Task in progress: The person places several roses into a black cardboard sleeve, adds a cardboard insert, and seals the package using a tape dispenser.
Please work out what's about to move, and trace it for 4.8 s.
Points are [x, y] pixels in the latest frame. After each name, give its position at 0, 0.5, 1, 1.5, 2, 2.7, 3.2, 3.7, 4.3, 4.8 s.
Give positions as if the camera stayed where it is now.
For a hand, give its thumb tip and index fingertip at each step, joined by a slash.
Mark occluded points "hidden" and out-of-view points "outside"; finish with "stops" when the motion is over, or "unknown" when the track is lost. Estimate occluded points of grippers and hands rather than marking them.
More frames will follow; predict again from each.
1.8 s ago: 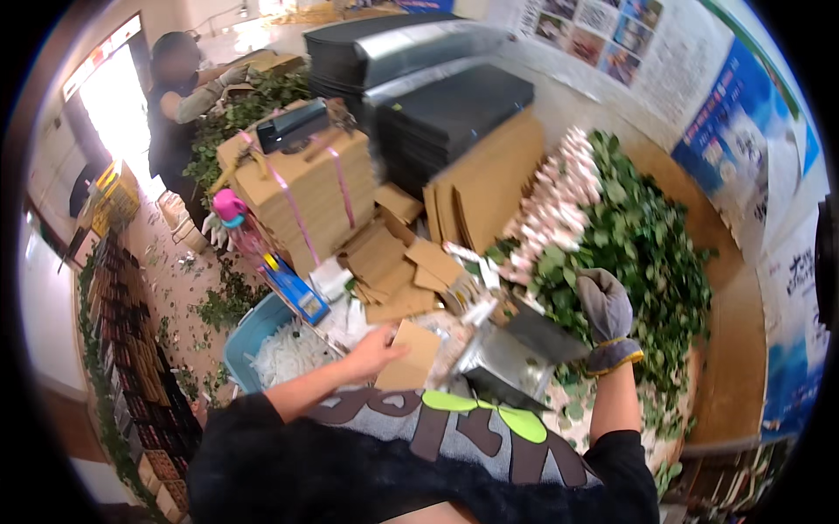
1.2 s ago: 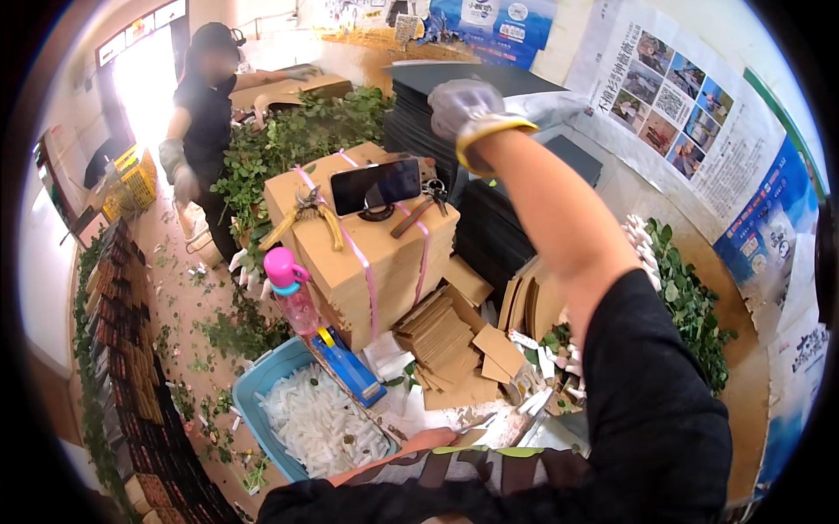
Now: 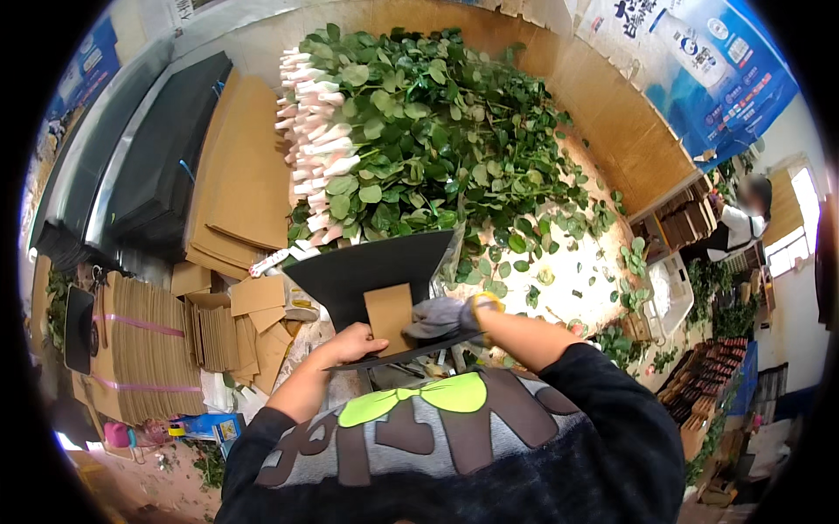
small brown cardboard insert: [391, 317] [530, 291] [376, 320] stops
black corrugated cardboard sleeve: [378, 295] [401, 320] [391, 316] [402, 313] [399, 295] stops
single pink rose with leafy stem: hidden hidden hidden hidden hidden [462, 188] [419, 339] stops
bunch of pink roses: hidden hidden hidden hidden hidden hidden hidden [397, 23] [326, 88] [392, 35]
left hand: [384, 337]/[389, 336] [373, 355]/[377, 328] [360, 345]/[361, 335] [373, 344]/[381, 313] [373, 366]/[383, 344] [371, 341]/[375, 337] [375, 371]/[384, 353] [276, 289]/[281, 284] [305, 82]/[318, 82] [361, 4]/[370, 6]
right hand: [408, 328]/[414, 324] [549, 299]/[560, 301] [392, 333]/[409, 345] [418, 360]/[401, 339] [418, 277]/[411, 259] [593, 191]/[592, 176] [498, 183]/[490, 174] [411, 39]/[410, 21] [342, 79]/[338, 71] [389, 44]/[388, 20]

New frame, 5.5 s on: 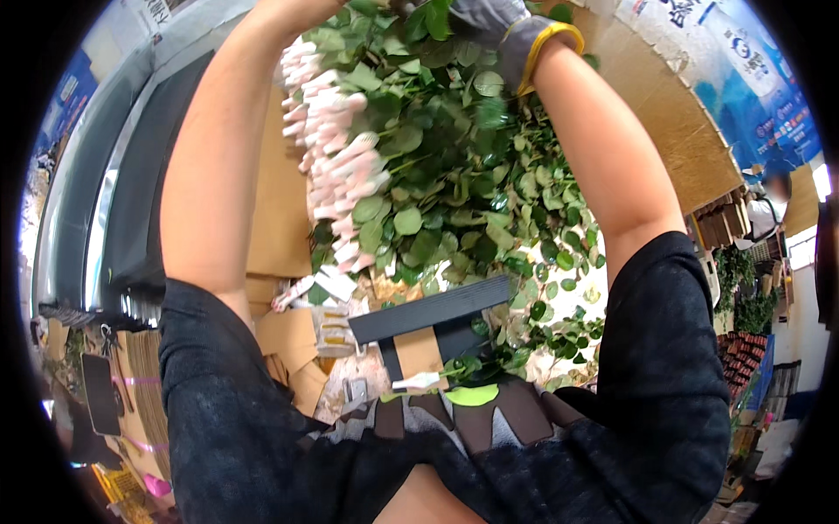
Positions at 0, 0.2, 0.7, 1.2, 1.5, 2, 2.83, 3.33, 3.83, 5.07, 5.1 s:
bunch of pink roses: [426, 16] [479, 28] [477, 32] [720, 93] [695, 105] [554, 85] [433, 167] [758, 102] [615, 324] [484, 357] [488, 357]
left hand: outside [365, 57]/[360, 40] [401, 55]/[390, 23] [369, 192]/[376, 168] [352, 180]/[358, 164] [336, 162]/[336, 142] [379, 155]/[377, 124] [404, 198]/[403, 176] [367, 285]/[352, 243] [400, 395]/[366, 373] [398, 394]/[368, 378]
right hand: outside outside [472, 28]/[456, 17] [717, 69]/[715, 58] [703, 75]/[701, 64] [594, 37]/[574, 13] [454, 167]/[408, 113] [743, 97]/[749, 76] [592, 300]/[603, 226] [481, 370]/[458, 344] [484, 371]/[461, 343]

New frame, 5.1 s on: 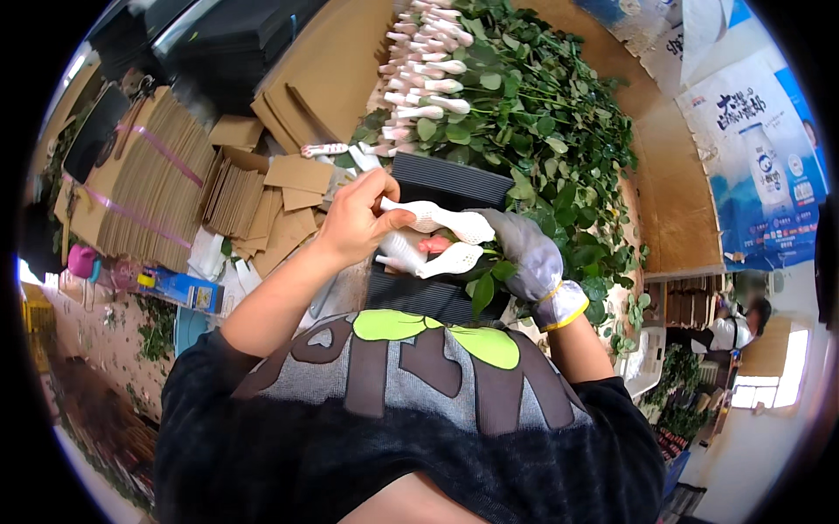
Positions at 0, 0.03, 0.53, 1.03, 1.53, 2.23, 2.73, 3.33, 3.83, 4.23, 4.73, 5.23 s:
single pink rose with leafy stem: [435, 274] [435, 274] [435, 274] [435, 274] [435, 274] [435, 274] [436, 272] [425, 283] [421, 276] [425, 277] [451, 274] [422, 288]
bunch of pink roses: [482, 246] [485, 248] [472, 247] [518, 230] [551, 218] [618, 221] [540, 245] [439, 264] stops
left hand: [415, 221]/[389, 199] [418, 212]/[389, 203] [332, 216]/[327, 169] [467, 209]/[465, 167] [423, 270]/[423, 200] [470, 175]/[480, 142] [383, 274]/[397, 252] [365, 269]/[366, 266] [390, 271]/[405, 257] [385, 270]/[401, 255] [405, 265]/[421, 247] [388, 289]/[403, 276]
right hand: [478, 251]/[474, 213] [481, 252]/[477, 214] [477, 249]/[465, 210] [492, 228]/[496, 189] [525, 216]/[552, 173] [675, 192]/[626, 153] [516, 232]/[529, 174] [442, 286]/[440, 284] [446, 281]/[441, 275] [466, 247]/[466, 243] [544, 302]/[542, 299] [526, 317]/[523, 309]

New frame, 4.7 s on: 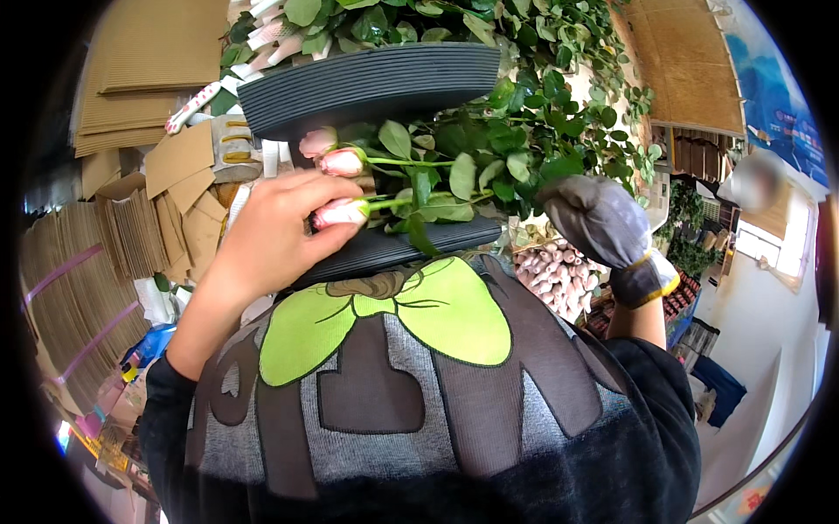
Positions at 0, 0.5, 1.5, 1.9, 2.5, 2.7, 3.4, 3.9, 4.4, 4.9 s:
single pink rose with leafy stem: [413, 202] [382, 215] [369, 218] stops
bunch of pink roses: [409, 155] [409, 155] [369, 156] [371, 171] [370, 176] [366, 179] [362, 170] [359, 175] [362, 159] [348, 165]
left hand: [342, 225]/[355, 187] [343, 230]/[353, 208] [338, 231]/[349, 205] [341, 207]/[349, 177] [340, 208]/[342, 177] [338, 212]/[342, 181] [338, 194]/[335, 164] [342, 194]/[337, 165] [341, 193]/[338, 160] [294, 205]/[289, 190]
right hand: [553, 204]/[548, 198] [528, 210]/[520, 193] [365, 179]/[374, 174] [367, 164]/[382, 162] [376, 162]/[370, 160] [371, 152]/[370, 149] [375, 138]/[366, 124] [366, 148]/[351, 133] [367, 184]/[369, 177] [401, 149]/[388, 146]

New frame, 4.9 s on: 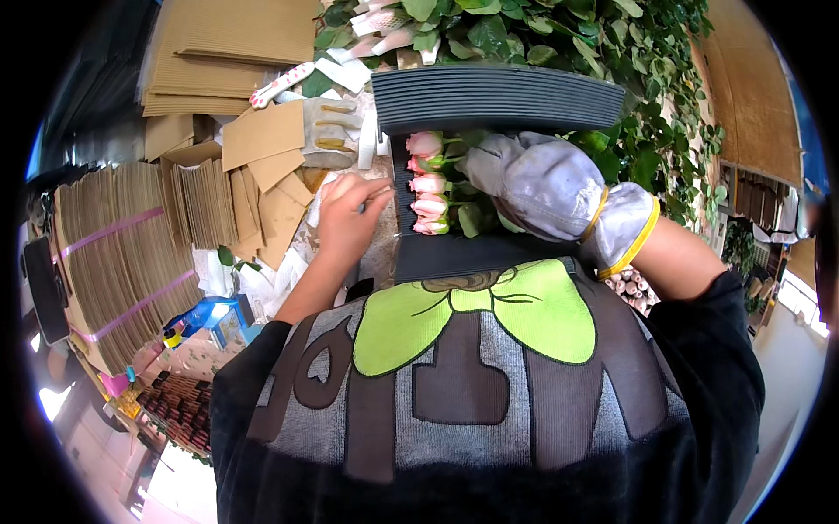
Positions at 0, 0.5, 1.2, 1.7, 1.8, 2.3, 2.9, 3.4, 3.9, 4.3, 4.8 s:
bunch of pink roses: [459, 170] [488, 185] [488, 185] [488, 185] [488, 185] hidden hidden hidden hidden hidden hidden
black corrugated sheet: hidden hidden hidden hidden hidden [510, 101] [478, 87] [468, 89] [490, 105] stops
small brown cardboard insert: hidden hidden hidden hidden hidden hidden hidden [408, 417] [471, 190] [465, 189] [467, 223]
left hand: [386, 198]/[383, 182] [416, 188]/[416, 151] [442, 217]/[448, 185] [433, 207]/[443, 181] [374, 212]/[413, 190] [429, 203]/[400, 176] [461, 206]/[457, 149] [448, 202]/[448, 148] [410, 205]/[412, 170] [435, 233]/[460, 159] [432, 222]/[440, 179]
right hand: [509, 163]/[497, 158] [494, 176]/[484, 167] [384, 95]/[396, 71] unknown

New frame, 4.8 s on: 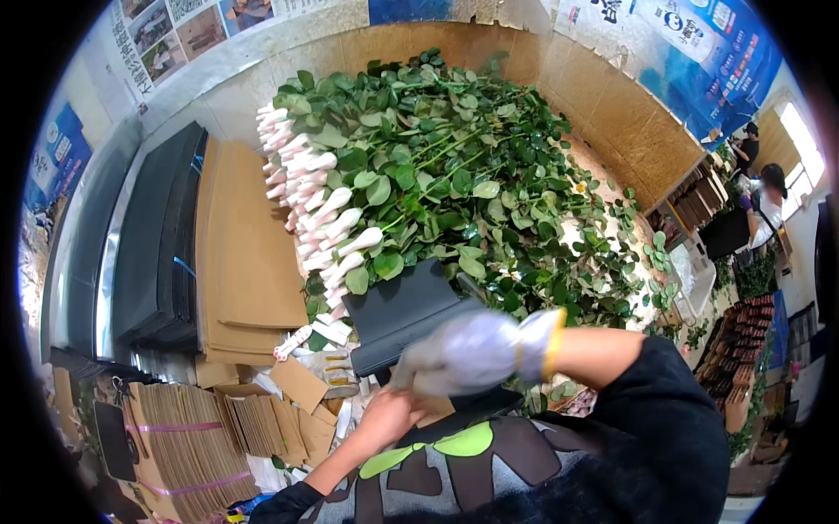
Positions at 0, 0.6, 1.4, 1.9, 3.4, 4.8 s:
small brown cardboard insert: [433, 407] [426, 376] stops
rose in white foam net: [409, 217] [425, 215] [436, 306] [436, 306] [476, 382] [461, 399]
rose in white foam net: hidden hidden hidden [497, 359] [464, 409] [464, 409]
left hand: [426, 414]/[422, 384] [425, 408]/[427, 398] [419, 410]/[422, 404] [404, 398]/[403, 389] [419, 426]/[426, 410] [426, 425]/[424, 396]
right hand: [434, 382]/[420, 372] [458, 196]/[457, 192] [468, 200]/[460, 191] [564, 318]/[555, 303] [533, 356]/[530, 352] [520, 361]/[506, 347]

